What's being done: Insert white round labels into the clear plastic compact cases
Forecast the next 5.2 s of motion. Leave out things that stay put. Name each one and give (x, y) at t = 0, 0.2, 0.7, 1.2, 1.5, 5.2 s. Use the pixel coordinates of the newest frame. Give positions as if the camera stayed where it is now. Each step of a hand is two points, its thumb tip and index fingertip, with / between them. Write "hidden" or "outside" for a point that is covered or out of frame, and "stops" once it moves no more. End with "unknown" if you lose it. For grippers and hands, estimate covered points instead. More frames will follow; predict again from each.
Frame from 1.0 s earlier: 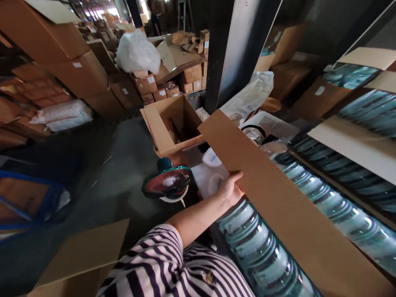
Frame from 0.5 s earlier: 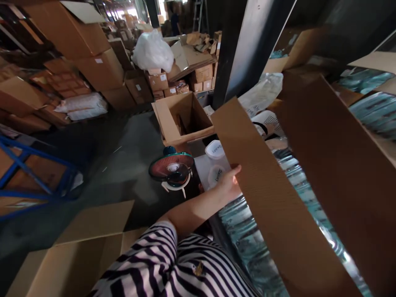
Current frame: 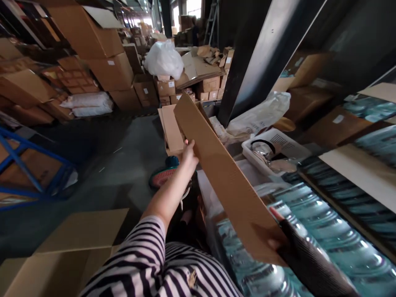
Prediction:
long brown cardboard strip: (218, 150) (201, 132) (174, 128) (175, 130) (185, 131) hidden
long brown cardboard strip: hidden (203, 132) (175, 129) (176, 130) (185, 132) hidden
stack of cardboard strips: (170, 129) (170, 129) (170, 129) (174, 128) (183, 131) hidden

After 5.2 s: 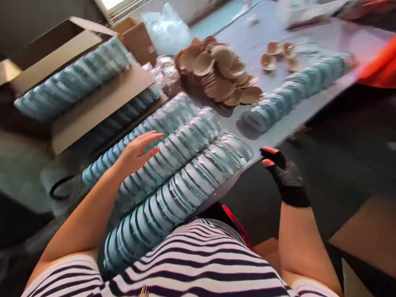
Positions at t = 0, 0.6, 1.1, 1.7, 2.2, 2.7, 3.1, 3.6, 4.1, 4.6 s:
left hand: (158, 150)/(162, 137) (115, 249)/(121, 236) (111, 247)/(115, 226) (114, 241)/(115, 224) (131, 241)/(123, 227) (131, 239)/(127, 225) (134, 238)/(128, 224) (146, 230)/(140, 214) (145, 231)/(140, 215) (161, 220)/(154, 202)

